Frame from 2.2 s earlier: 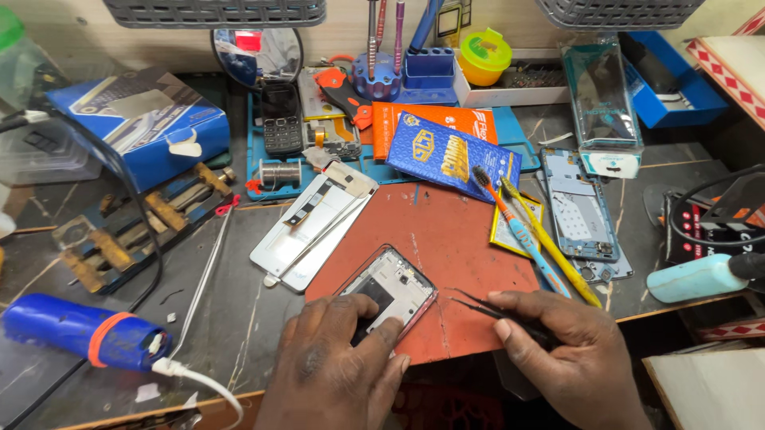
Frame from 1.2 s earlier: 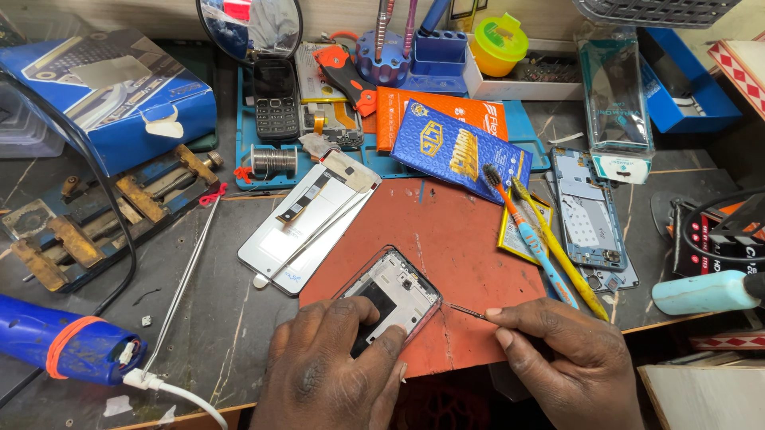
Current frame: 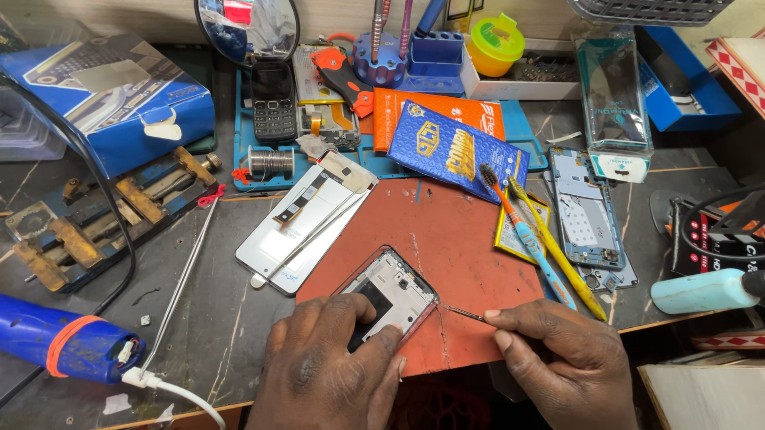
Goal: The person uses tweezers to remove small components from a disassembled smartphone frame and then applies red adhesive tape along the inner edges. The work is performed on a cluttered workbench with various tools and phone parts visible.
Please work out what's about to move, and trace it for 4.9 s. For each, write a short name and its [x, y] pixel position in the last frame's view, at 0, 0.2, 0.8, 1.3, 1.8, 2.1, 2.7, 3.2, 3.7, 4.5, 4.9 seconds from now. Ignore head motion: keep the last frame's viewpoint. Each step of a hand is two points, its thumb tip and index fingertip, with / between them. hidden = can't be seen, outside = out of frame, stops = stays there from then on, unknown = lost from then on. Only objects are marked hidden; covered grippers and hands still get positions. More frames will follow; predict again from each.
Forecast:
disassembled smartphone frame: [377, 307] [376, 307] [375, 308] [376, 308] [376, 307] [375, 305] [374, 307] [375, 308] [375, 308] [397, 289] [406, 288]
left hand: [396, 370]/[396, 342] [396, 372]/[395, 345] [394, 369]/[394, 345] [397, 369]/[395, 344] [398, 366]/[395, 345] [397, 366]/[396, 344] [397, 367]/[394, 344] [398, 369]/[395, 342] [397, 369]/[393, 345] [421, 321]/[397, 313] [431, 313]/[398, 303]

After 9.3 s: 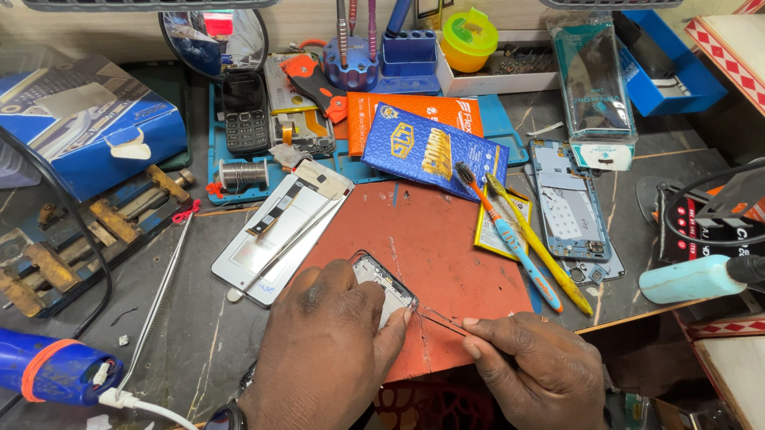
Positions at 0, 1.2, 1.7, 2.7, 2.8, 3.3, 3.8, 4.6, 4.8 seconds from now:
disassembled smartphone frame: [378, 293] [377, 304] [334, 381] [317, 374] [315, 378] [326, 369] [320, 370] [329, 348] [330, 347]
black curved tweezers: [477, 336] [560, 419] [551, 329] [503, 386] [503, 386] [503, 386] hidden hidden hidden
left hand: [406, 319]/[374, 312] [396, 325]/[367, 327] outside outside outside outside outside outside outside
right hand: [471, 341]/[475, 325] [579, 384]/[563, 371] [534, 327]/[552, 304] outside outside outside [407, 390]/[410, 362] [426, 333]/[422, 324] [429, 332]/[422, 322]

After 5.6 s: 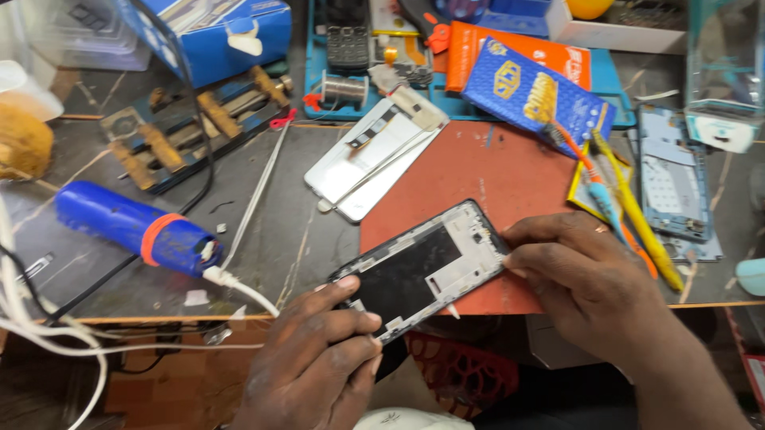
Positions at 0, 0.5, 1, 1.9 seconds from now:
right hand: [523, 275]/[515, 260] [519, 275]/[513, 259] [523, 277]/[515, 264] [522, 263]/[526, 233]

